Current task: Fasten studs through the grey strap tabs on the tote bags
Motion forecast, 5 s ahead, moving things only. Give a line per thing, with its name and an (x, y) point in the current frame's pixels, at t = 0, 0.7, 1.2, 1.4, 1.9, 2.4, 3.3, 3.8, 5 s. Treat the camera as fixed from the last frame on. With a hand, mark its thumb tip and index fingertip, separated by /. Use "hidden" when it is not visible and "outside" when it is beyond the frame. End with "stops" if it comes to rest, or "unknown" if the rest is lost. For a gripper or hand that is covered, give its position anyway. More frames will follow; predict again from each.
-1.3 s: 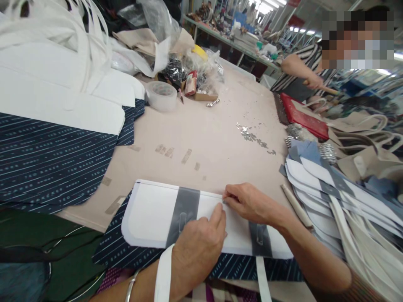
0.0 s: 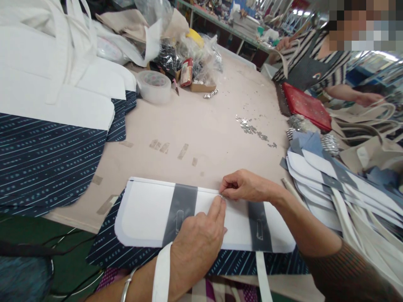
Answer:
cream-wrapped metal setting tool: (288, 190) (288, 190) (288, 190) (288, 190) (300, 191) (251, 197) (236, 192) (245, 197) (194, 184)
left hand: (221, 227)/(224, 201) (219, 226)/(223, 202) (220, 226)/(224, 201) (219, 225)/(224, 201) (219, 224)/(224, 201) (222, 225)/(225, 201) (220, 220)/(224, 204) (219, 222)/(224, 203) (212, 220)/(216, 212)
right hand: (229, 195)/(223, 198) (230, 197)/(223, 199) (229, 197)/(223, 197) (230, 193)/(225, 191) (296, 192)/(296, 185) (277, 179)/(277, 184) (271, 171)/(265, 175) (278, 178)/(275, 181) (183, 172)/(184, 184)

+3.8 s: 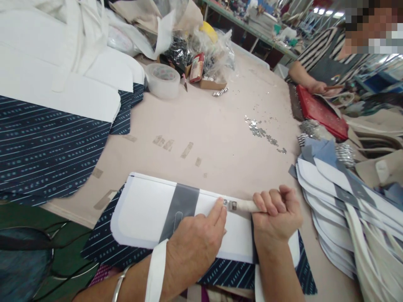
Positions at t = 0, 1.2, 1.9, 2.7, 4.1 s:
white and navy tote panel with strap: (203, 230) (203, 230) (203, 230) (203, 230) (197, 222)
cream-wrapped metal setting tool: (250, 206) (201, 187) (237, 184) (207, 204) hidden
left hand: (219, 229)/(226, 208) (211, 226)/(216, 217) (216, 226)/(222, 214) unknown
right hand: (288, 188)/(285, 192) (185, 174)/(185, 187) (216, 168)/(213, 180) (190, 190)/(193, 199) outside/(235, 284)

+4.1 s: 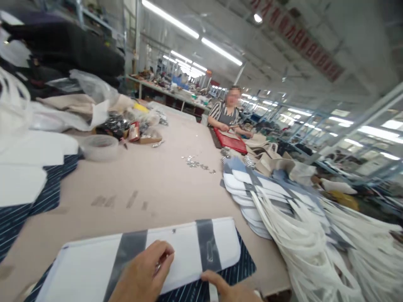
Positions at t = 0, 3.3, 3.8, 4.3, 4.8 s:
white and navy tote panel with strap: (154, 264) (218, 181) stops

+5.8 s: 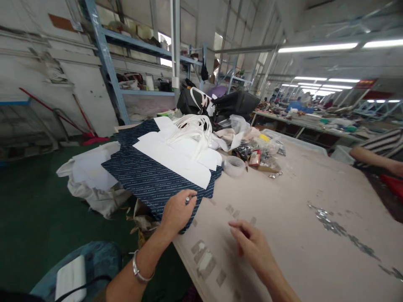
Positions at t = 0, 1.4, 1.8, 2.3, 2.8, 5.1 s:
white and navy tote panel with strap: (165, 166) (255, 294) outside outside outside (285, 287)
left hand: (193, 198)/(197, 196) (218, 228)/(221, 219) (260, 256)/(260, 241) (265, 259)/(259, 250) (278, 279)/(266, 275) unknown
right hand: (232, 228)/(228, 228) outside outside outside outside outside

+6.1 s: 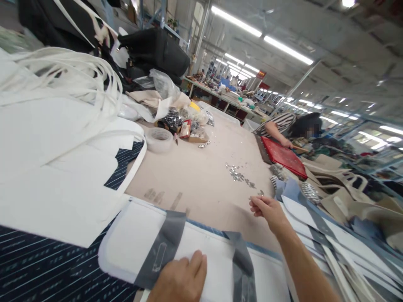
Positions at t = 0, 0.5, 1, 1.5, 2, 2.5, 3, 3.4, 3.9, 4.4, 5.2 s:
cream-wrapped metal setting tool: (287, 248) (287, 248) (287, 248) (287, 248) (279, 228) (294, 241) (237, 245) (234, 245) (234, 249) (225, 245) (230, 244)
small metal stud washer: (251, 200) (211, 243) stops
left hand: (195, 283)/(204, 258) outside/(207, 287) outside/(213, 264) (211, 299)/(209, 255) (200, 275)/(207, 246) (200, 270)/(208, 248) (211, 283)/(211, 250) (212, 283)/(210, 249) (211, 281)/(210, 249) (211, 283)/(211, 252) (210, 279)/(212, 251)
right hand: (251, 197)/(248, 205) (216, 243)/(215, 254) (214, 244)/(212, 253) (214, 244)/(217, 255) (274, 231)/(271, 223) (304, 233)/(304, 227) (264, 227)/(263, 233) (257, 227)/(256, 232) (255, 228)/(255, 233) (254, 223)/(246, 225) (236, 221)/(227, 226)

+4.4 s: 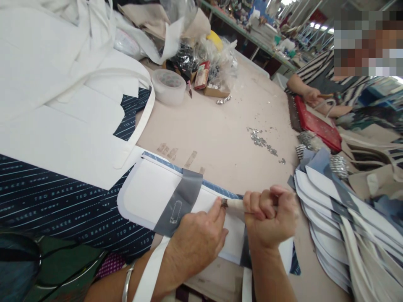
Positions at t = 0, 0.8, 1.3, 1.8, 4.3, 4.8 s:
white and navy tote panel with strap: (205, 216) (205, 216) (205, 216) (205, 216) outside outside
cream-wrapped metal setting tool: (242, 205) (249, 204) (225, 173) (209, 178) (278, 200) (278, 200)
left hand: (224, 230)/(225, 207) (223, 228)/(226, 207) (220, 225)/(222, 209) (218, 224)/(219, 215) unknown
right hand: (288, 190)/(277, 191) (266, 185)/(254, 189) (207, 153)/(203, 166) (192, 168)/(192, 181) unknown

